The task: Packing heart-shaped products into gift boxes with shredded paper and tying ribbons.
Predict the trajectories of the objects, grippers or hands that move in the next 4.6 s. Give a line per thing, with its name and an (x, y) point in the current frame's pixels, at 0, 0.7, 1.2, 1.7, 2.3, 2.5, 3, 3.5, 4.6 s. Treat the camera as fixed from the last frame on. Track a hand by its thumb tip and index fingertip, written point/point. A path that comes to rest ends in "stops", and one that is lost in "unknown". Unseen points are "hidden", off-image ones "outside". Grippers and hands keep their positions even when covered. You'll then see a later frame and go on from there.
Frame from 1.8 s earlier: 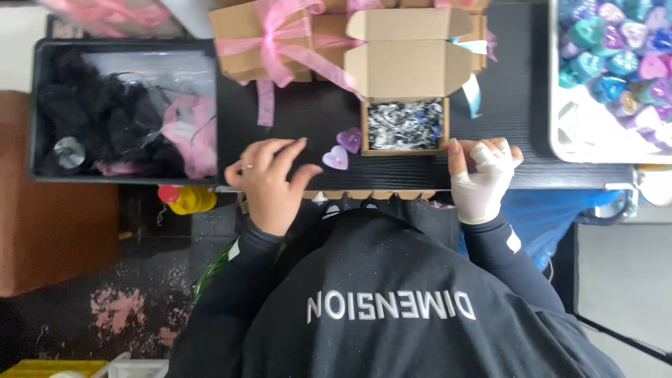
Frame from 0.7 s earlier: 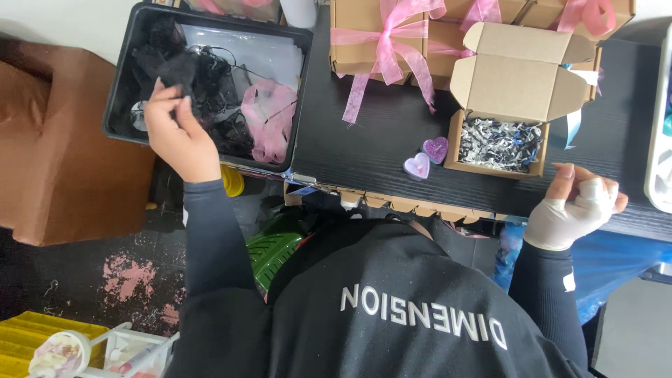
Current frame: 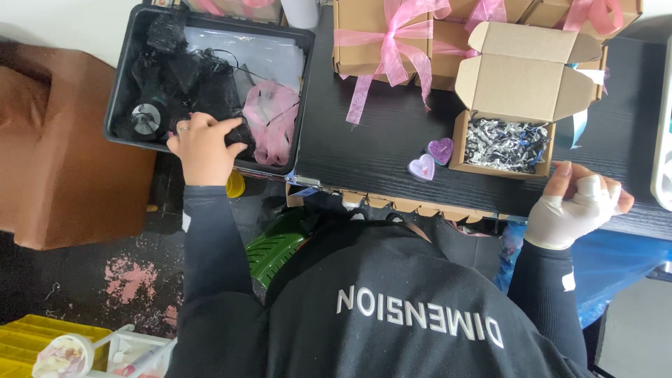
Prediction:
lavender heart candle: (422, 167) (422, 167) (422, 167) (422, 167) (422, 167) (422, 167) (422, 167) hidden (505, 213)
black organza drawstring pouch: hidden (227, 114) (235, 112) (389, 173) (449, 207) (479, 213) (471, 217) (379, 177) (483, 209)
black organza drawstring pouch: hidden hidden (260, 109) (340, 110) (506, 150) stops
left hand: (242, 149)/(238, 126) (232, 110)/(224, 118) (205, 94)/(211, 112) (397, 176)/(370, 163) (471, 238)/(447, 200) (483, 239)/(465, 173) (486, 262)/(491, 197) (395, 189)/(393, 150) (470, 221)/(500, 174)
right hand: (563, 180)/(556, 182) (566, 178)/(557, 184) (563, 179)/(553, 184) (506, 195)/(518, 197) (468, 218)/(483, 207) (496, 225)/(518, 220) (483, 245)/(495, 238) (444, 186)/(418, 162) (499, 234)/(511, 200)

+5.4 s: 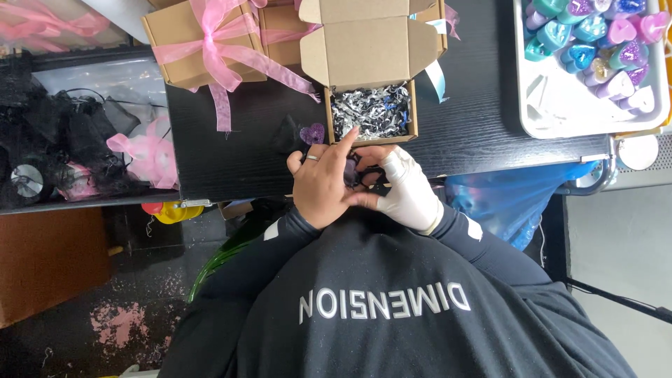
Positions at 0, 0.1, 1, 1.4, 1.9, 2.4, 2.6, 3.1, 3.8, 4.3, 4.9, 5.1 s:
lavender heart candle: (351, 172) (350, 171) (367, 155) (362, 174) (362, 163) (363, 162) (364, 162) (359, 173) (360, 171) stops
black organza drawstring pouch: (358, 173) (356, 171) (364, 164) (362, 171) (364, 161) (368, 161) (368, 161) (363, 167) (362, 164) stops
left hand: (373, 183)/(354, 131) (361, 177)/(351, 128) (359, 157)/(358, 148) (354, 153)/(351, 157) (351, 151)/(349, 153) (353, 152)/(354, 152) (352, 154)/(353, 152) (351, 151)/(352, 150) (352, 146)/(350, 145) (350, 146)/(345, 146) (344, 145)/(333, 142) (348, 147)/(337, 139)
right hand: (348, 204)/(358, 154) (354, 185)/(363, 161) (373, 164)/(377, 155) (374, 158)/(377, 154) (387, 155)/(387, 143) (393, 149)/(393, 136) (383, 165)/(379, 139) (379, 157)/(377, 141) (352, 168)/(363, 142) (400, 153)/(401, 137) (406, 164)/(414, 140) (375, 158)/(393, 140)

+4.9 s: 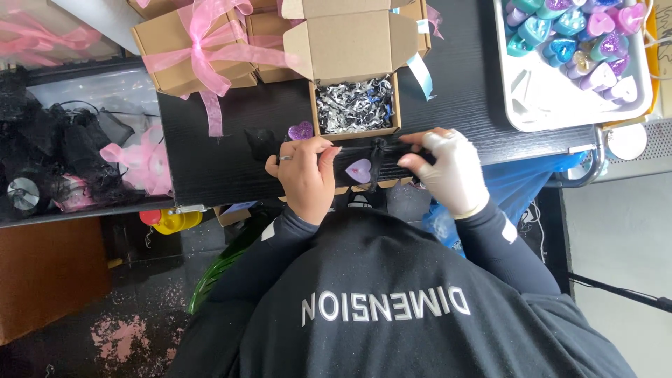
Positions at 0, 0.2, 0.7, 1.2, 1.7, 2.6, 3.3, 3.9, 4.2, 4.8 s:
lavender heart candle: (359, 170) (359, 170) (378, 168) (374, 188) (361, 180) (350, 126) (325, 113) stops
black organza drawstring pouch: (364, 164) (360, 164) (382, 162) (379, 181) (361, 177) (354, 123) (324, 110) stops
left hand: (337, 147)/(326, 144) (341, 148)/(329, 141) (342, 150)/(334, 142) (370, 199)/(359, 152) (358, 190)/(328, 137) (326, 155)/(311, 128) (320, 146)/(317, 126) (322, 147)/(320, 125) (322, 149)/(320, 125) (321, 147)/(315, 122)
right hand: (398, 162)/(406, 139) (368, 158)/(385, 140) (391, 152)/(396, 147) (383, 164)/(387, 152) (374, 159)/(368, 155) (366, 127)/(368, 107) (329, 116)/(327, 88) (348, 107)/(342, 99) (345, 104)/(339, 90) (346, 118)/(338, 100)

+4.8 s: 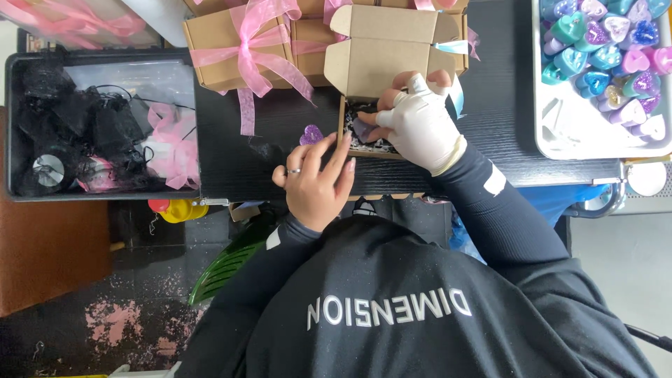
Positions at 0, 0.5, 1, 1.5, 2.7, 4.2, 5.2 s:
purple and teal heart candle: (311, 135) (315, 140) (378, 225) (411, 216) (393, 216) (409, 221) (422, 192)
black organza drawstring pouch: (267, 150) (237, 156) (356, 197) (349, 176) (368, 193) (376, 203) (404, 192)
left hand: (351, 160)/(349, 136) (333, 154)/(308, 126) (385, 245)/(384, 202) (338, 220)/(346, 157) (378, 221)/(368, 153) (386, 227)/(397, 155) (398, 210)/(420, 162)
right hand: (377, 135)/(372, 117) (413, 151)/(416, 124) (430, 223)/(392, 160) (419, 240)/(399, 184) (392, 240)/(382, 184) (417, 241)/(398, 194) (419, 214)/(429, 167)

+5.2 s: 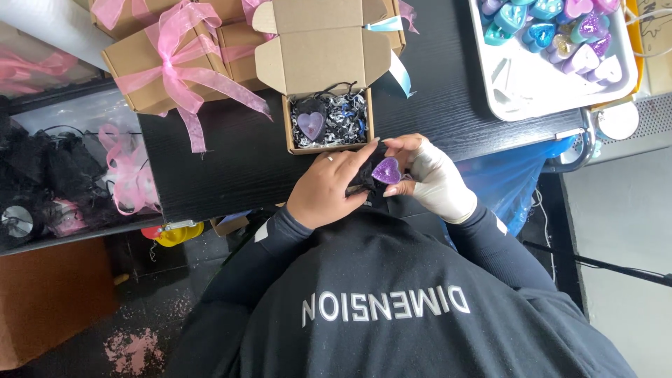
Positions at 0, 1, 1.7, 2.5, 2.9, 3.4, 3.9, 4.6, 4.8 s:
purple and teal heart candle: (386, 171) (363, 161) (357, 171) (365, 163) (357, 165) (351, 165) (364, 163) (379, 150) (376, 153)
black organza drawstring pouch: (370, 174) (368, 167) (360, 170) (370, 164) (362, 166) (354, 167) (363, 160) (379, 146) (376, 150)
left hand: (365, 194)/(373, 141) (373, 187)/(357, 128) (365, 176)/(369, 137) (356, 175)/(360, 140) (365, 176)/(359, 136) (364, 172)/(355, 132) (345, 151)/(350, 135) (345, 151)/(348, 140) (345, 151)/(344, 142)
right hand: (386, 195)/(386, 145) (359, 189)/(380, 158) (367, 169)/(381, 161) (389, 146)/(389, 142) (381, 156)/(376, 149) (374, 167)/(363, 157) (389, 153)/(380, 143) (397, 141)/(393, 137) (396, 134)/(390, 134)

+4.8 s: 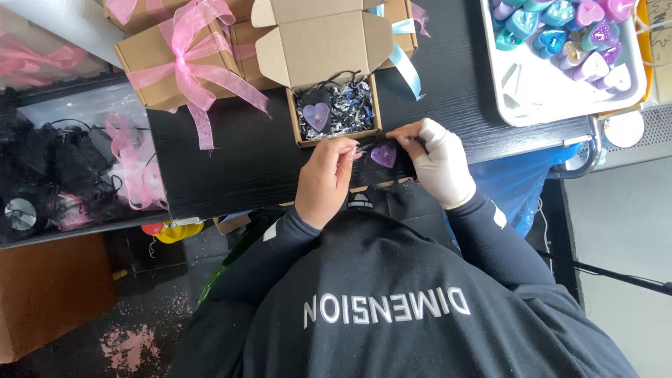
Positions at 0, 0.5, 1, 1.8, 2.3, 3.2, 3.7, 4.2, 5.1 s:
purple and teal heart candle: (383, 155) (379, 169) (392, 151) (401, 141) (399, 152) (402, 151) (391, 153) (385, 161) (366, 175)
black organza drawstring pouch: (383, 152) (383, 165) (390, 157) (399, 151) (399, 152) (404, 152) (394, 151) (388, 158) (370, 170)
left hand: (352, 153)/(352, 143) (347, 152)/(343, 149) (343, 150)/(337, 155) (354, 157)/(353, 148) (357, 155)/(359, 146) (398, 173)/(387, 136) (394, 167)/(386, 124) (381, 176)/(383, 128) (374, 188)/(361, 155)
right hand: (403, 137)/(398, 137) (401, 136)/(396, 139) (442, 127)/(431, 125) (397, 150)/(413, 133) (406, 136)/(419, 135) (419, 163)/(413, 133) (401, 169)/(401, 144) (397, 172)/(388, 146) (389, 170)/(392, 153)

